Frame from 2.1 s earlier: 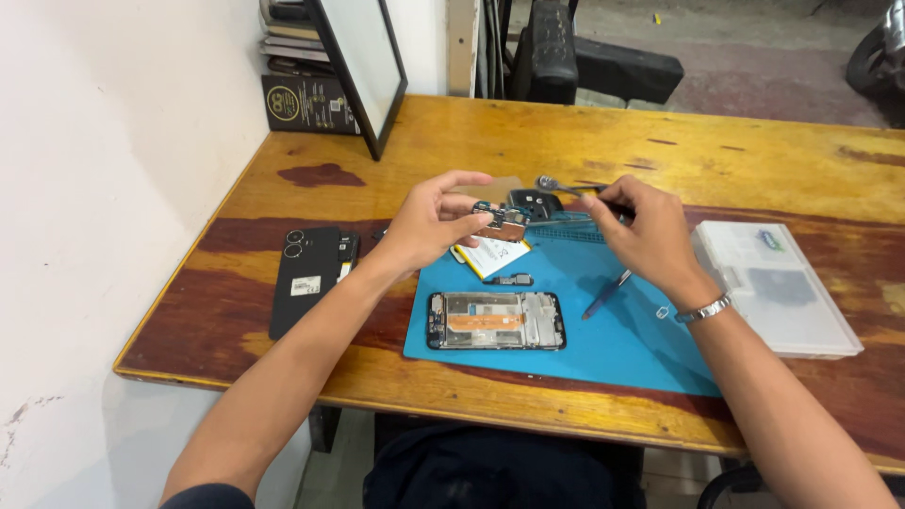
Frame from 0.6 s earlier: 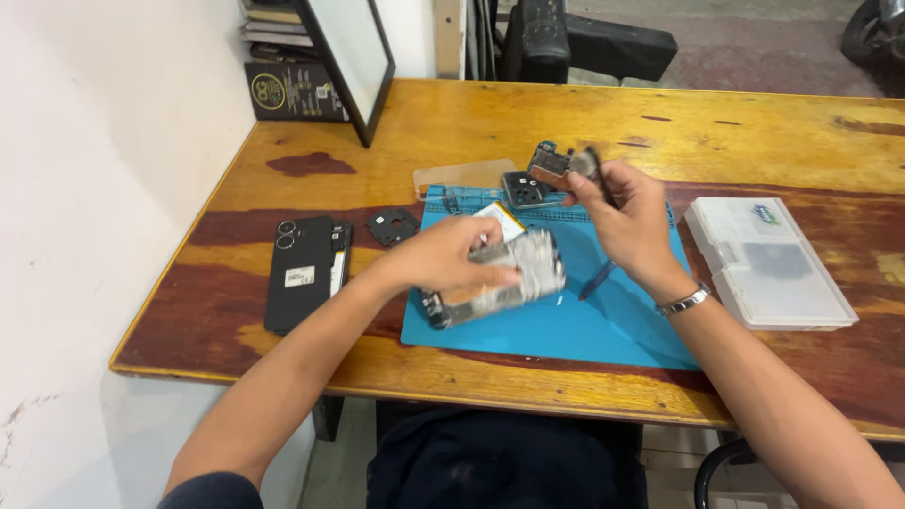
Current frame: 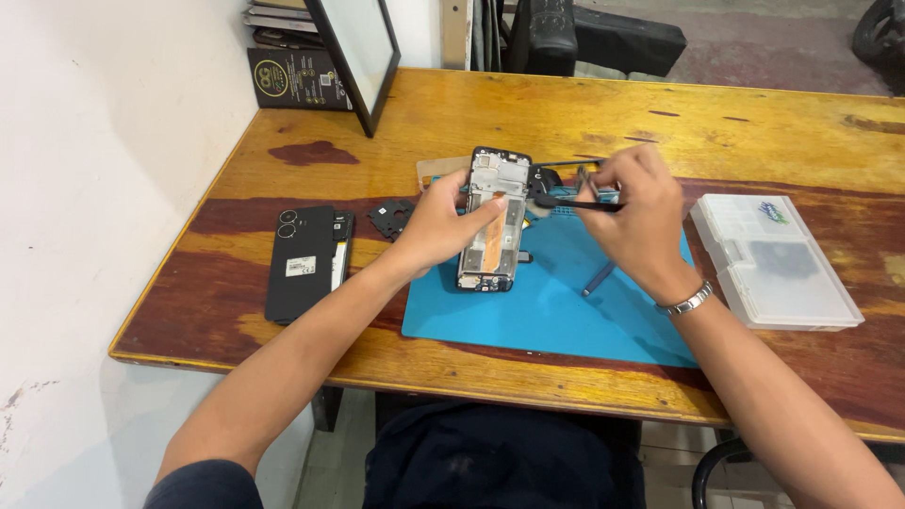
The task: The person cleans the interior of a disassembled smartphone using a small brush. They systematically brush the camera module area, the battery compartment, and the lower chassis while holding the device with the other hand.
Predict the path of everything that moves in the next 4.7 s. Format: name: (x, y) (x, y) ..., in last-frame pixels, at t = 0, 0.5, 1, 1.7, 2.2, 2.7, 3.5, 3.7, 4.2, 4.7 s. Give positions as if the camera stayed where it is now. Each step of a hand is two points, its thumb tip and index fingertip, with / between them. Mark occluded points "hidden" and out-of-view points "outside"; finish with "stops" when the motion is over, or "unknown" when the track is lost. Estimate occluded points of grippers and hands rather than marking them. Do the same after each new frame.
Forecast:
open smartphone chassis: (493, 221) (486, 212) (488, 213) (489, 215) (501, 222) (517, 249) (516, 246) (517, 243) stops
phone motherboard with copper shield: (587, 184) (568, 249) (569, 255) (586, 203) (577, 170) (552, 189) (541, 201) (537, 198) (536, 189) (535, 189)
small black brush: (583, 205) (549, 257) (572, 252) (595, 194) (643, 175) (614, 192) (601, 193) (586, 205) (565, 236) (557, 236)
left hand: (505, 202)/(505, 183) (497, 193)/(497, 179) (501, 195)/(500, 180) (500, 201)/(500, 180) (514, 218)/(515, 192) (533, 230)/(535, 215) (530, 224)/(535, 203) (527, 220)/(530, 203) (518, 207)/(524, 195) (515, 204)/(523, 197)
right hand: (584, 182)/(605, 185) (558, 265)/(575, 243) (577, 272)/(562, 216) (585, 210)/(579, 181) (585, 179)/(594, 160) (566, 197)/(574, 189) (560, 200)/(564, 183) (551, 201)/(556, 185) (538, 225)/(553, 175) (540, 221)/(550, 172)

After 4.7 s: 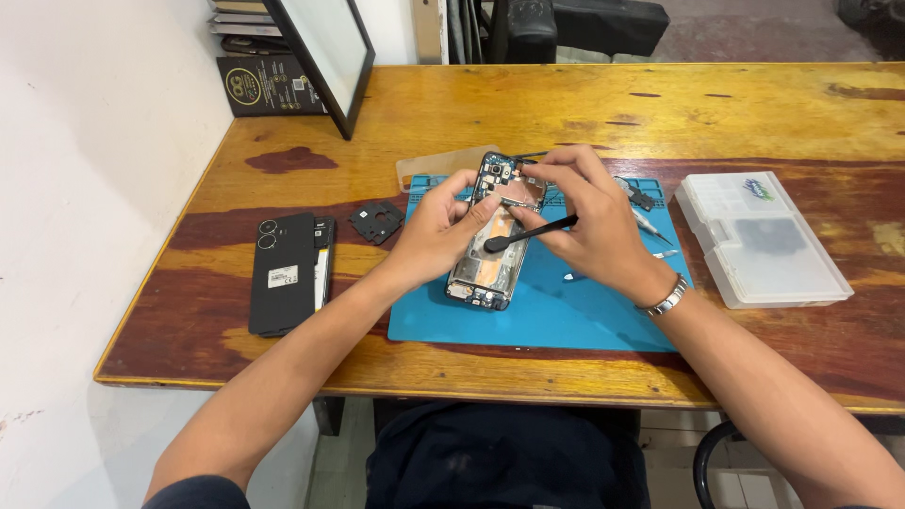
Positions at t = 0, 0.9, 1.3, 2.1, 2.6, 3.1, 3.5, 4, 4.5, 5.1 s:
right hand: (519, 216)/(526, 166) (515, 215)/(523, 167) (516, 216)/(525, 169) (519, 217)/(528, 169) (517, 219)/(523, 173) (509, 219)/(510, 183) (515, 216)/(539, 162) (515, 215)/(536, 171) (515, 210)/(538, 165) (509, 217)/(530, 170)

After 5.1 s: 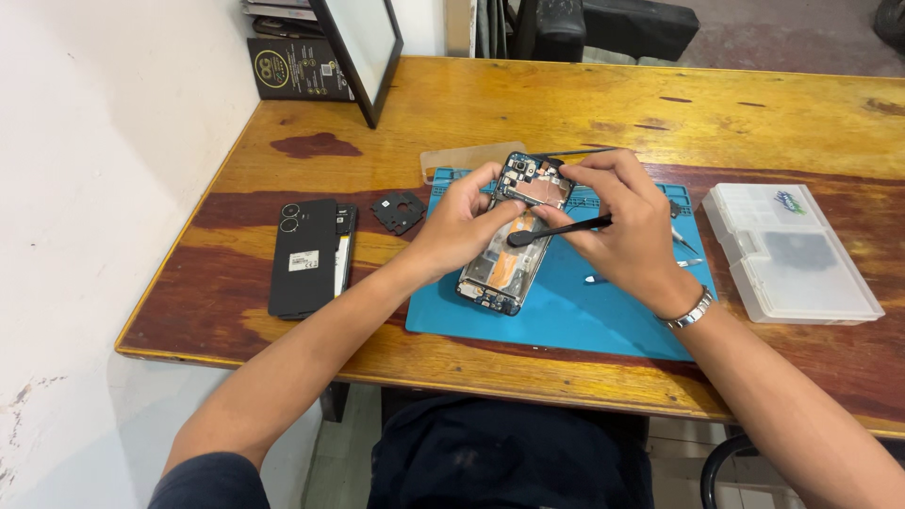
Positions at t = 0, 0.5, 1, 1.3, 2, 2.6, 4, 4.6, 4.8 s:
open smartphone chassis: (515, 235) (519, 233) (527, 233) (529, 231) (531, 232) (532, 225) (536, 229) (527, 228) (528, 228)
small black brush: (563, 229) (568, 219) (582, 210) (597, 198) (614, 179) (624, 175) (607, 171) (609, 185) (612, 187)
left hand: (522, 205)/(529, 185) (526, 208)/(530, 187) (519, 188)/(539, 181) (520, 188)/(538, 181) (516, 185)/(537, 193) (529, 197)/(541, 189) (545, 229)/(552, 192) (529, 196)/(532, 189) (530, 197)/(529, 194)
right hand: (539, 214)/(565, 168) (545, 214)/(566, 170) (546, 204)/(557, 157) (554, 197)/(559, 161) (567, 187)/(559, 190) (565, 188)/(561, 197) (565, 181)/(557, 188) (563, 192)/(563, 194) (561, 194)/(573, 196)

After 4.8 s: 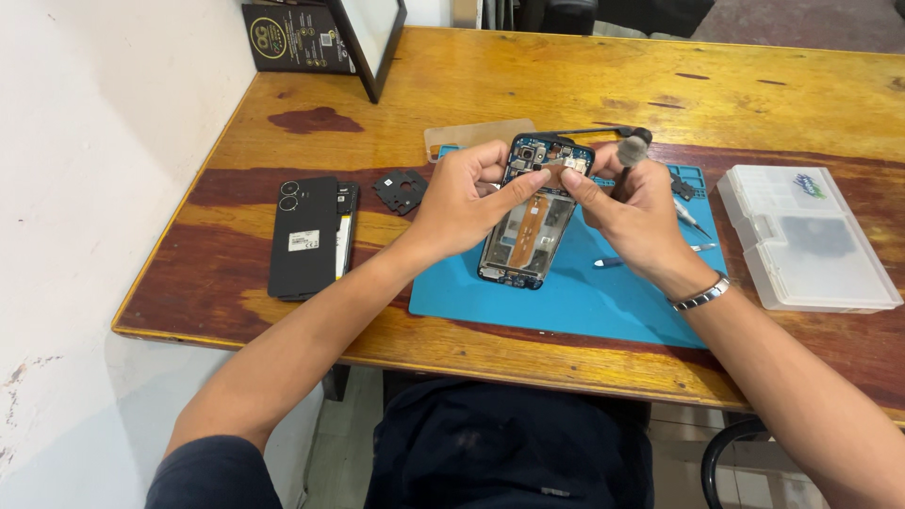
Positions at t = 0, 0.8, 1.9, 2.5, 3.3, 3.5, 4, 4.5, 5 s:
open smartphone chassis: (536, 212) (545, 211) (556, 210) (560, 220) (558, 218) (553, 219) (536, 225) stops
phone motherboard with copper shield: (550, 163) (558, 159) (566, 156) (574, 165) (572, 165) (566, 166) (558, 172) stops
small black brush: (625, 170) (645, 164) (648, 157) (633, 167) (623, 168) (602, 194) (600, 221) (597, 226) (587, 229)
left hand: (540, 179)/(538, 177) (535, 179)/(553, 155) (530, 185)/(553, 138) (538, 192)/(562, 167) (539, 186)/(560, 164) (538, 186)/(556, 165) (533, 188)/(549, 172) (536, 181)/(553, 164) (530, 181)/(549, 164)
right hand: (571, 177)/(584, 180) (579, 168)/(580, 181) (584, 162)/(583, 163) (570, 178)/(588, 167) (569, 177)/(591, 165) (563, 196)/(586, 136) (568, 212)/(580, 152) (572, 204)/(580, 164) (568, 201)/(575, 168)

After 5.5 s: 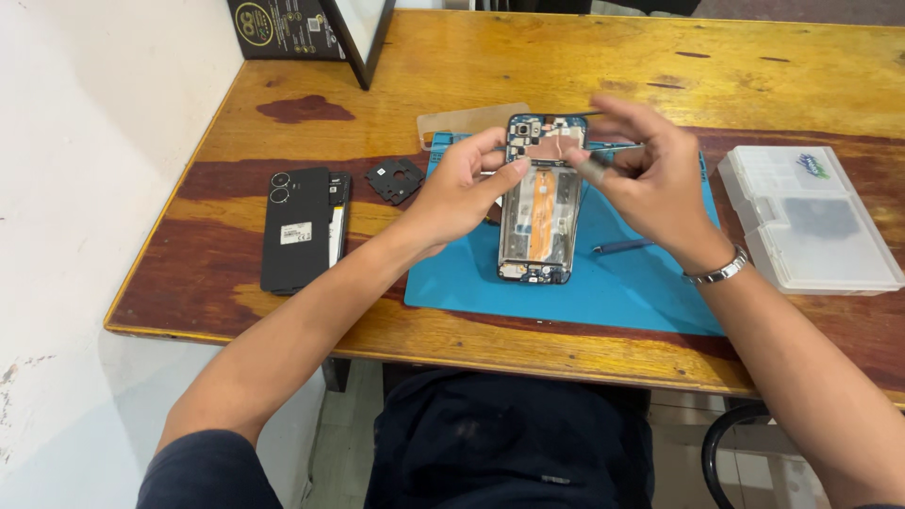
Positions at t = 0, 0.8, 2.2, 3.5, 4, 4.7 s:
open smartphone chassis: (542, 201) (534, 221) (522, 220) (529, 179) stops
phone motherboard with copper shield: (546, 141) (541, 163) (535, 164) (507, 134) (509, 141) (506, 144)
small black brush: (614, 168) (615, 154) (590, 207) (554, 234) (546, 234) (549, 243)
left hand: (527, 163)/(540, 146) (531, 171)/(540, 150) (533, 171)/(540, 149) (515, 148)/(511, 131) (521, 148)/(513, 143) (523, 145)/(529, 142)
right hand: (579, 159)/(593, 112) (567, 160)/(575, 169) (569, 170)/(563, 137) (537, 205)/(526, 161) (530, 212)/(527, 165) (523, 259)/(529, 162)

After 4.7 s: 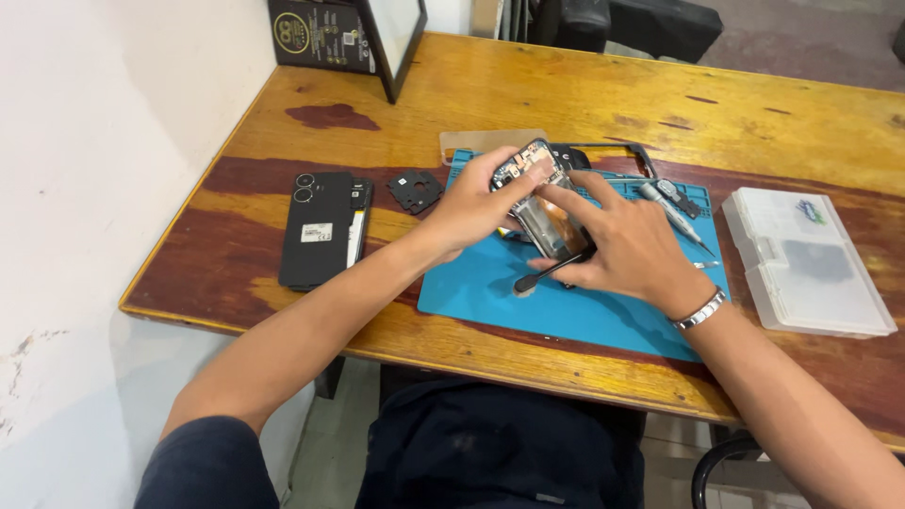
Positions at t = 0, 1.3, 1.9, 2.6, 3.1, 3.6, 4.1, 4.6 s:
open smartphone chassis: (546, 208) (514, 293) (523, 304) (521, 302) (522, 303) (524, 295) (549, 211) (516, 220)
phone motherboard with copper shield: (526, 168) (474, 278) (477, 287) (472, 287) (474, 287) (476, 280) (514, 178) (491, 167)
small black brush: (560, 264) (541, 320) (557, 292) (580, 244) (542, 285) (528, 283) (589, 220) (600, 196)
left hand: (543, 170)/(547, 169) (494, 242)/(492, 235) (486, 272)/(499, 235) (506, 269)/(507, 259) (512, 267)/(501, 259) (513, 252)/(509, 252) (527, 176)/(524, 151) (512, 163)/(514, 163)
right hand: (534, 278)/(546, 187) (544, 338)/(504, 283) (538, 294)/(541, 269) (573, 283)/(564, 272) (542, 339)/(560, 277) (541, 331)/(562, 273) (549, 255)/(591, 215) (563, 225)/(554, 221)

